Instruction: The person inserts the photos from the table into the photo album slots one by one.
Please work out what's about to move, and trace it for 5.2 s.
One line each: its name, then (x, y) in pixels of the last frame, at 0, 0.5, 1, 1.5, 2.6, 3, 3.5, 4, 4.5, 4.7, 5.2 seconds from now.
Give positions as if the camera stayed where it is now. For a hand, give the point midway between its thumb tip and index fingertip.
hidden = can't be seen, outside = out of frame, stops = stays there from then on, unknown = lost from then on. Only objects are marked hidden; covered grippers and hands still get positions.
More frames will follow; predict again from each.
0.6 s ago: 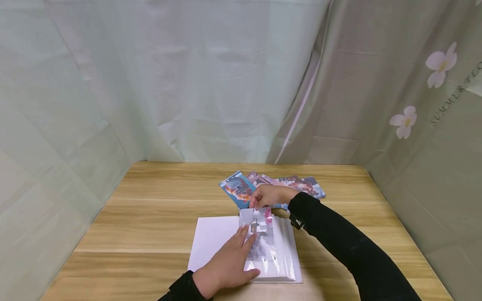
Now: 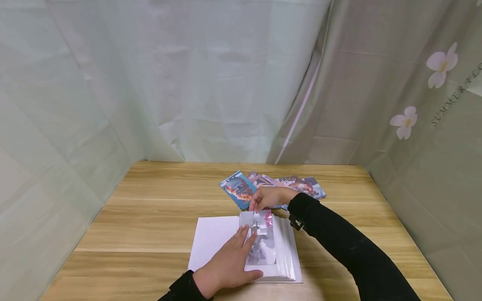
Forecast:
right hand: (245, 213) (245, 215) (245, 216) (245, 217) (247, 217) (249, 213) (253, 206) (259, 201) (264, 201) (267, 201) (277, 202)

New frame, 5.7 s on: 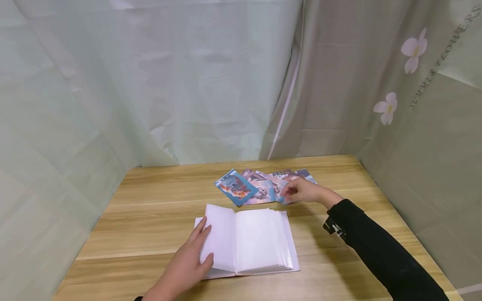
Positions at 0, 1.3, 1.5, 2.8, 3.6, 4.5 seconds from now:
left hand: (202, 241) (203, 255) stops
right hand: (276, 199) (288, 195) (292, 188) (298, 173) (297, 174) (297, 179)

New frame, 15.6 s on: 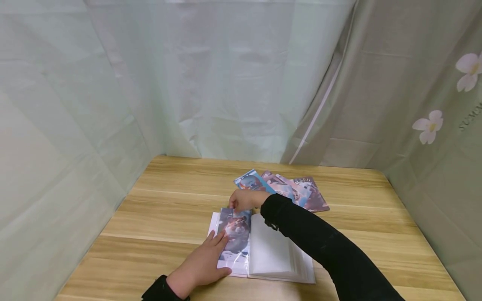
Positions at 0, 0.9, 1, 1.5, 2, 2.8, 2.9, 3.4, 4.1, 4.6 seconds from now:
dark photo of orange animal: (234, 234) (233, 238) (233, 239) (234, 242) stops
right hand: (226, 213) (228, 213) (228, 214) (227, 217) (227, 219) (228, 216) (228, 215) (234, 209) (256, 190) (279, 181)

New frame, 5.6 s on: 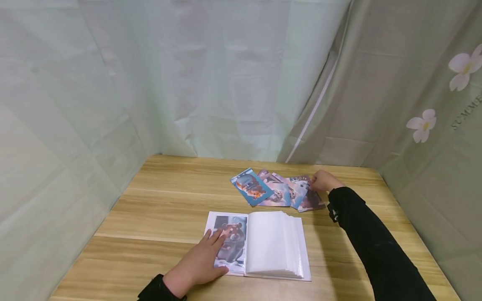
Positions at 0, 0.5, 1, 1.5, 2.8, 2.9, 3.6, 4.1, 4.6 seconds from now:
mauve photo of white animal: (304, 193) (304, 193) (304, 193) (304, 193) (310, 191) (312, 191) (320, 186) (322, 179) (314, 177)
right hand: (304, 188) (305, 191) (303, 194) (304, 193) (310, 188) (312, 187) (320, 179) (322, 172) (313, 168)

